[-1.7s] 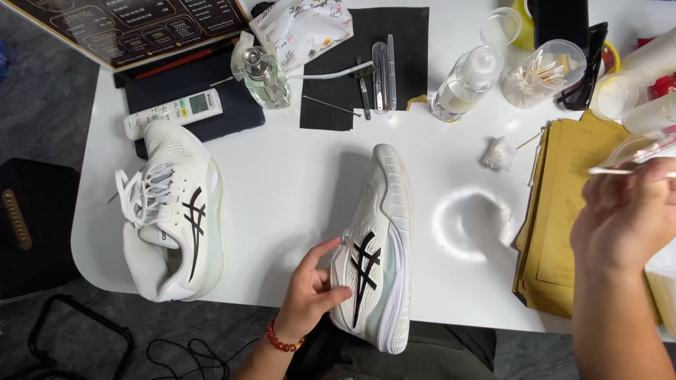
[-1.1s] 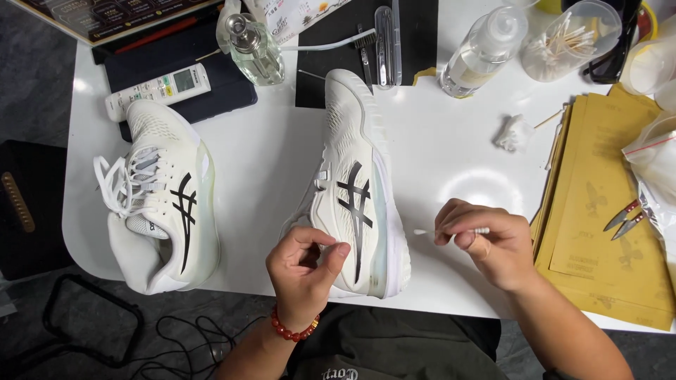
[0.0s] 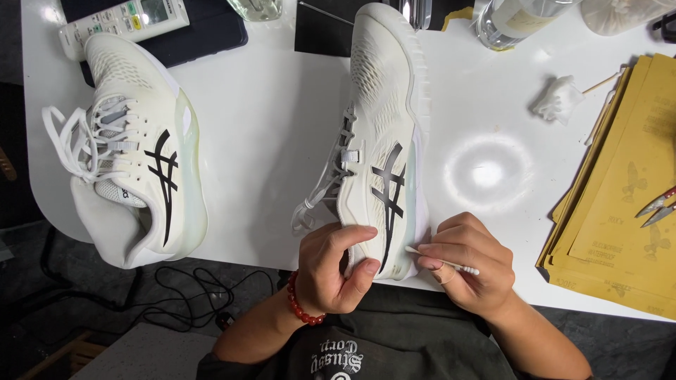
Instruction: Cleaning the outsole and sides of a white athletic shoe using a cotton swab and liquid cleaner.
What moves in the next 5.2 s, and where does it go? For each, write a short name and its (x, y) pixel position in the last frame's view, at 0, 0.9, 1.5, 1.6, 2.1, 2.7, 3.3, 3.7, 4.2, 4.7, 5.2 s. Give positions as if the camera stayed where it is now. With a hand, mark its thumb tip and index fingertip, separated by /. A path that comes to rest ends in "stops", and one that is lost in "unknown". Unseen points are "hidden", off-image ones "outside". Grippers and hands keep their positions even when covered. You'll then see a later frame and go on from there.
white athletic shoe with black stripes: (387, 148) (388, 151) (388, 152) (390, 152) (390, 143) (395, 141) stops
cotton swab: (443, 261) (435, 270) (448, 268) (449, 263) (449, 261) (451, 258) (447, 263) (442, 271) (441, 267) (442, 267) (462, 265)
left hand: (371, 258)/(369, 231) (371, 261)/(369, 237) (379, 270)/(372, 237) (381, 278)/(378, 234) (392, 260)/(388, 225) (394, 258)/(390, 221) (394, 260)/(390, 225) (394, 260)/(387, 224) (393, 261)/(388, 226) (391, 260)/(386, 223) (389, 258)/(387, 220)
right hand: (420, 262)/(427, 249) (413, 268)/(417, 256) (423, 267)/(428, 256) (423, 265)/(429, 257) (421, 257)/(430, 246) (417, 250)/(428, 241) (414, 254)/(423, 242) (413, 255)/(421, 243) (413, 251)/(422, 239) (410, 256)/(417, 247) (442, 262)/(436, 246)

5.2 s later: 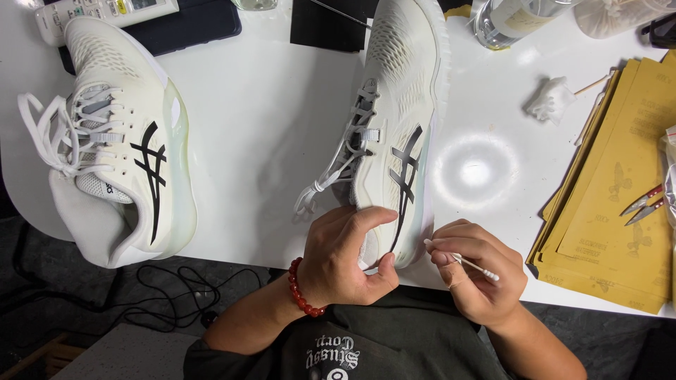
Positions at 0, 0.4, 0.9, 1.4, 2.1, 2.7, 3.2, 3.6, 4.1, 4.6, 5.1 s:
cotton swab: (462, 260) (447, 258) (441, 263) (440, 265) (433, 272) (433, 270) (432, 273) (429, 280) (442, 270) (450, 259) (435, 271)
right hand: (442, 256)/(436, 241) (423, 251)/(429, 238) (420, 251)/(426, 238) (417, 252)/(422, 241) (411, 262)/(418, 251) (413, 258)/(420, 249) (410, 263)/(419, 252) (413, 271)/(418, 254) (423, 255)/(430, 243) (427, 250)/(435, 240) (425, 262)/(431, 252)

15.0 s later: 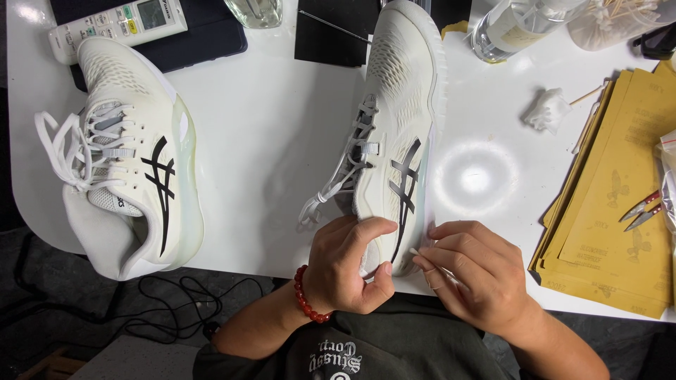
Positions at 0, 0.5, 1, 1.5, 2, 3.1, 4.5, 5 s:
white athletic shoe with black stripes: (401, 142) (400, 141) (401, 141) (397, 143) (396, 142) (399, 144) (395, 150) (396, 155)
cotton swab: (440, 270) (432, 264) (427, 261) (424, 260) (422, 261) (421, 269) (425, 260) (424, 282)
right hand: (417, 259)/(428, 253) (418, 254)/(424, 247) (418, 255)/(422, 245) (419, 254)/(425, 242) (415, 255)/(420, 248) (415, 259)/(421, 249) (417, 265)/(420, 256) (415, 275)/(422, 268)

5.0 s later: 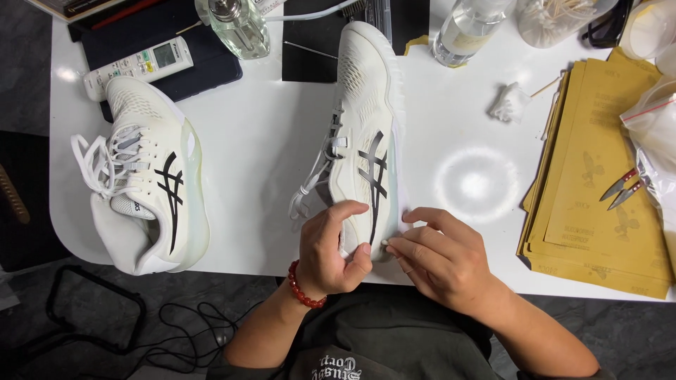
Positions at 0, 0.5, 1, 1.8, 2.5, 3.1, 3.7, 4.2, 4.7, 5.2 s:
white athletic shoe with black stripes: (367, 145) (378, 149) (399, 117) stops
cotton swab: (401, 254) (450, 246) (436, 226) (417, 220) (421, 233) (431, 219) (425, 225) (422, 225) (425, 225) (418, 241)
left hand: (362, 243)/(360, 206) (360, 241)/(357, 209) (376, 225)/(377, 191) (375, 223)/(377, 184) (375, 223)/(375, 185) (376, 222)/(375, 183) (377, 221)/(375, 182) (376, 224)/(375, 182) (378, 226)/(377, 185) (373, 222)/(372, 180)
right hand: (394, 250)/(397, 241) (427, 244)/(427, 235) (414, 222)/(419, 208) (403, 221)/(408, 206) (406, 225)/(411, 210) (405, 214)/(412, 204) (402, 210)/(409, 203) (403, 213)/(409, 202) (407, 211)/(411, 203) (400, 232)/(404, 220)

